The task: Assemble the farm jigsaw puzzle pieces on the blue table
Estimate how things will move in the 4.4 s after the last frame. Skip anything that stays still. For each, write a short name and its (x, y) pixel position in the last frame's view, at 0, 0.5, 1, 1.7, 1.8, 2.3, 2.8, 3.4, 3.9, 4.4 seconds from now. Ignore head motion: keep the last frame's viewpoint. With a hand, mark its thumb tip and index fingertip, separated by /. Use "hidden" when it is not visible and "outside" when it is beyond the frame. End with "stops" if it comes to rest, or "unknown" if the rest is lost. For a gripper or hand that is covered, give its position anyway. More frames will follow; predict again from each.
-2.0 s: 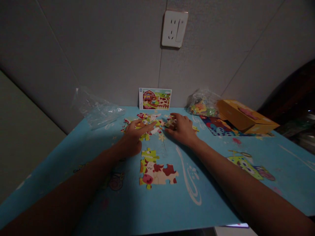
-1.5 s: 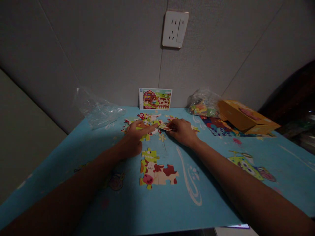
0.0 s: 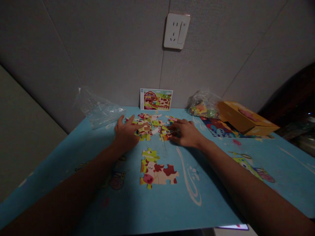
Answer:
blue and yellow-green puzzle piece: hidden hidden hidden hidden hidden (144, 122) (140, 121) (157, 129) (180, 128) hidden
green and orange puzzle piece: hidden hidden hidden (157, 131) (156, 130) (176, 124) hidden hidden hidden hidden
left hand: (134, 136)/(144, 124) (137, 144)/(161, 131) unknown
right hand: (171, 137)/(169, 129) (166, 127)/(167, 127) (166, 133)/(166, 129) (158, 136)/(158, 126) (158, 136)/(158, 126) (174, 127)/(176, 122) (175, 127)/(175, 124) (159, 133)/(158, 130) (180, 130)/(181, 127) (173, 129)/(177, 129)

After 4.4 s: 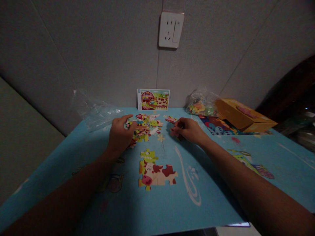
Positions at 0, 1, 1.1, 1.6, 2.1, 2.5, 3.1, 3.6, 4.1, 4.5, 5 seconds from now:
green and brown puzzle piece: hidden hidden hidden hidden hidden (145, 134) (145, 134) (150, 136) (152, 132) (171, 124) hidden
blue farmer puzzle piece: hidden hidden hidden hidden (140, 121) (147, 120) (173, 121) hidden hidden hidden hidden
pink pig puzzle piece: hidden (155, 132) (154, 133) (169, 125) hidden hidden hidden hidden hidden hidden hidden
left hand: (135, 122)/(133, 115) (148, 134)/(152, 127) (149, 135)/(152, 127) (144, 130)/(146, 125) (141, 128)/(138, 123) (141, 127)/(142, 119) (147, 132)/(149, 126) (147, 130)/(148, 126) (147, 132)/(150, 127) (143, 128)/(139, 122) (144, 133)/(144, 128)
right hand: (171, 129)/(175, 128) (156, 135)/(158, 129) (155, 135)/(158, 128) (173, 125)/(171, 122) (174, 127)/(172, 125) (159, 131)/(158, 120) (176, 124)/(174, 118) (159, 134)/(155, 125) (159, 131)/(157, 126) (178, 124)/(176, 122) (157, 134)/(159, 128)

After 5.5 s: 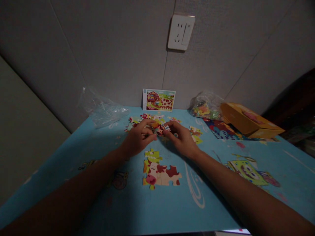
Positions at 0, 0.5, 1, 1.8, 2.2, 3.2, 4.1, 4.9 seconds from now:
white fence puzzle piece: hidden hidden (145, 125) (155, 131) (165, 127) (158, 131) (157, 133) (177, 128)
red and white barn puzzle piece: (161, 130) (162, 130) (175, 128) hidden hidden hidden hidden hidden
left hand: (155, 134)/(155, 125) (154, 133)/(156, 126) (143, 126)/(142, 120) (151, 134)/(153, 127) (146, 125)/(145, 117) (154, 135)/(155, 125) (155, 137)/(155, 129) (140, 125)/(138, 120)
right hand: (164, 131)/(163, 128) (166, 131)/(163, 126) (181, 127)/(180, 124) (162, 135)/(160, 128) (167, 130)/(167, 129) (163, 134)/(163, 127) (163, 135)/(164, 130) (182, 126)/(184, 127)

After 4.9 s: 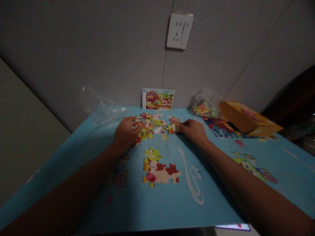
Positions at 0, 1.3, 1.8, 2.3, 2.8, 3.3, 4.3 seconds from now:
spotted cow and grass puzzle piece: hidden hidden (152, 133) (156, 133) (158, 137) (186, 169) (186, 172)
left hand: (140, 124)/(137, 119) (145, 129)/(142, 126) (146, 131)/(148, 130) (152, 134)/(155, 130) (154, 134)/(155, 133) (162, 165)/(164, 160) (161, 166)/(165, 162)
right hand: (182, 125)/(183, 125) (179, 124)/(182, 119) (156, 139)/(156, 128) (159, 136)/(160, 133) (160, 138)/(161, 132) (187, 171)/(184, 160) (186, 173)/(181, 163)

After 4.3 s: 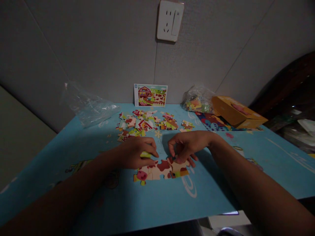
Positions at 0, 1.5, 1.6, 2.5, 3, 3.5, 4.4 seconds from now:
pink and brown cow-body puzzle piece: hidden (131, 122) (129, 121) (122, 112) (151, 123) (152, 132) (151, 138)
spotted cow and grass puzzle piece: (179, 168) (177, 124) hidden hidden hidden hidden hidden
left hand: (155, 163)/(158, 159) (128, 121)/(130, 119) (124, 120)/(124, 117) (123, 112)/(117, 109) (149, 128)/(144, 123) (149, 131)/(150, 129) (152, 132)/(151, 134)
right hand: (179, 169)/(175, 159) (177, 119)/(176, 121) (176, 121)/(177, 121) (163, 123)/(162, 125) (155, 126)/(159, 128) (154, 129)/(155, 124) (153, 139)/(155, 135)

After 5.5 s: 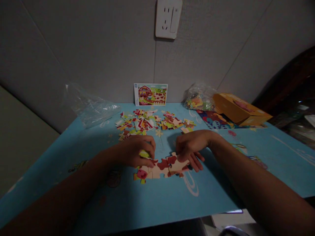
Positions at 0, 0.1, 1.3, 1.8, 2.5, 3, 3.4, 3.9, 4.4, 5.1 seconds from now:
pink and brown cow-body puzzle piece: (177, 165) (177, 166) (180, 167) (159, 139) (159, 148) (170, 165) (166, 167) (165, 184) (167, 183) (159, 157)
left hand: (153, 166)/(153, 162) (154, 166)/(153, 163) (154, 165)/(150, 162) (154, 141)/(153, 138) (155, 143)/(152, 144) (153, 156)/(155, 157) (149, 156)/(148, 158) (150, 157)/(145, 157) (151, 158)/(147, 158) (156, 151)/(152, 153)
right hand: (179, 167)/(190, 166) (179, 168)/(192, 166) (180, 165)/(188, 163) (160, 143)/(166, 143) (159, 146)/(163, 146) (165, 158)/(167, 159) (166, 164)/(168, 163) (164, 183)/(177, 178) (164, 181)/(175, 176) (161, 157)/(172, 157)

